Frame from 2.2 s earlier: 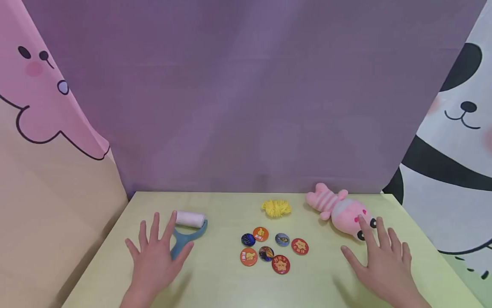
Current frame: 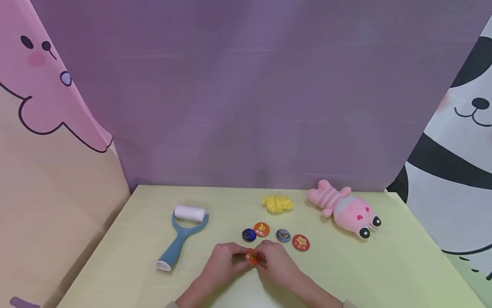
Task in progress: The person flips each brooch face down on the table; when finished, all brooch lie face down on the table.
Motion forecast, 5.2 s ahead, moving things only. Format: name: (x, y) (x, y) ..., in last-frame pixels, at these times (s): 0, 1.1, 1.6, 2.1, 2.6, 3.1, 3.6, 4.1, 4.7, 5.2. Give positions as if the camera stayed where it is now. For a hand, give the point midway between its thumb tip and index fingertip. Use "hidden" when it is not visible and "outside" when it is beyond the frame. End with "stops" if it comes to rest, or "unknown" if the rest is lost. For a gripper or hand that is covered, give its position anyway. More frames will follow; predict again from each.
orange round brooch: (251, 257) (254, 235) (250, 233) (249, 239) (245, 250) (240, 258) (241, 261) stops
left hand: (261, 254) (259, 233) (255, 233) (255, 237) (252, 247) (248, 256) (249, 259) (250, 255) (256, 232) (257, 233)
right hand: (262, 257) (266, 230) (260, 233) (259, 238) (255, 248) (249, 256) (249, 259) (255, 252) (263, 237) (262, 236)

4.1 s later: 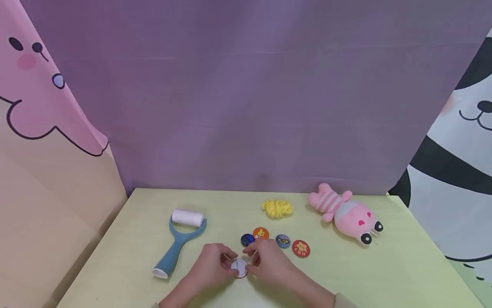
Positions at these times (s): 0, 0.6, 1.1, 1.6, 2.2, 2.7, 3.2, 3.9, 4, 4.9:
dark blue round brooch: (248, 240) (248, 240) (247, 240) (247, 233) (248, 222) (250, 219) (251, 220) (248, 229) (248, 232) (244, 239)
left hand: (249, 262) (255, 237) (256, 238) (256, 230) (256, 218) (257, 215) (258, 218) (256, 227) (256, 228) (253, 236)
right hand: (254, 258) (262, 243) (261, 241) (261, 235) (260, 225) (264, 218) (263, 218) (260, 228) (259, 229) (255, 235)

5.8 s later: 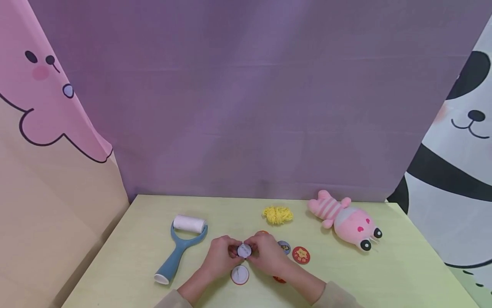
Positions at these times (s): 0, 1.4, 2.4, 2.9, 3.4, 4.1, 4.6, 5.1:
orange round brooch: (261, 233) (262, 239) (260, 232) (263, 229) (263, 226) (260, 220) (260, 223) (261, 225)
left hand: (253, 249) (270, 237) (267, 230) (269, 227) (268, 224) (264, 216) (266, 216) (268, 222)
right hand: (254, 248) (275, 238) (272, 230) (275, 229) (275, 227) (274, 220) stops

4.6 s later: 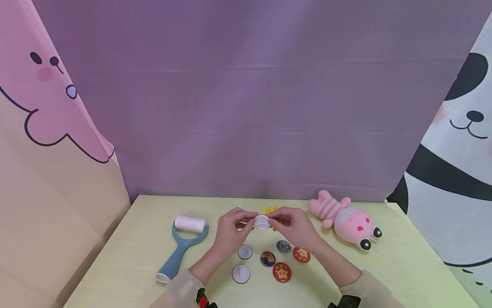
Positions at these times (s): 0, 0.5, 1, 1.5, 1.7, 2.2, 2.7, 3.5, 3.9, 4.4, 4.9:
orange round brooch: (261, 222) (262, 224) (264, 230) (262, 232) (261, 233) (261, 235) (260, 236) (259, 238) stops
left hand: (267, 216) (269, 221) (270, 228) (269, 230) (268, 230) (268, 233) (268, 234) (266, 236) (267, 237) (272, 257) (276, 257)
right hand: (275, 218) (275, 217) (276, 222) (273, 230) (272, 231) (272, 233) (271, 234) (269, 237) (273, 235) (281, 250) (280, 257)

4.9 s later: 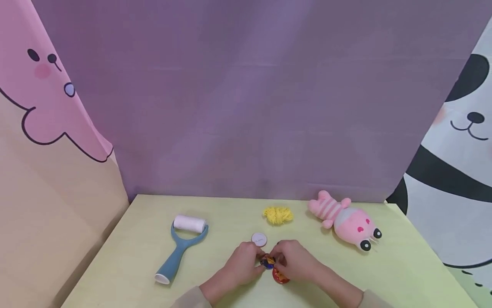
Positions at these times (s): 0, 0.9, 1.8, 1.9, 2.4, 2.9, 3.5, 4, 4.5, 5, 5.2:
dark multicolored round brooch: (268, 261) (269, 254) (268, 238) (268, 238) (270, 238) (269, 239) (268, 247) (265, 252) (265, 255) stops
left hand: (276, 258) (276, 248) (277, 234) (278, 234) (278, 234) (275, 237) (275, 245) (275, 249) (273, 253) stops
right hand: (280, 258) (279, 254) (280, 232) (280, 232) (282, 234) (280, 236) (278, 244) (276, 249) (274, 253) stops

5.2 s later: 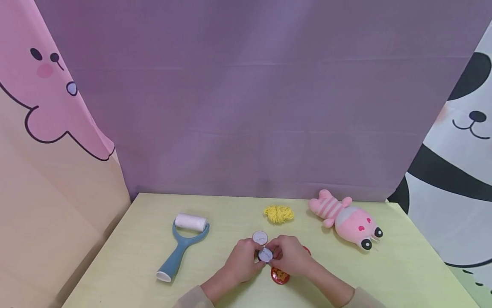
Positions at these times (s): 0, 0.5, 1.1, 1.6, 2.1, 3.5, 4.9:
red round brooch with yellow star: (280, 275) (280, 275) (280, 275) (280, 275) (281, 277) (281, 249) (280, 262)
left hand: (274, 253) (274, 254) (279, 259) (285, 270) (289, 271) (288, 244) (289, 259)
right hand: (274, 254) (275, 254) (290, 255) (294, 272) (291, 275) (293, 244) (289, 259)

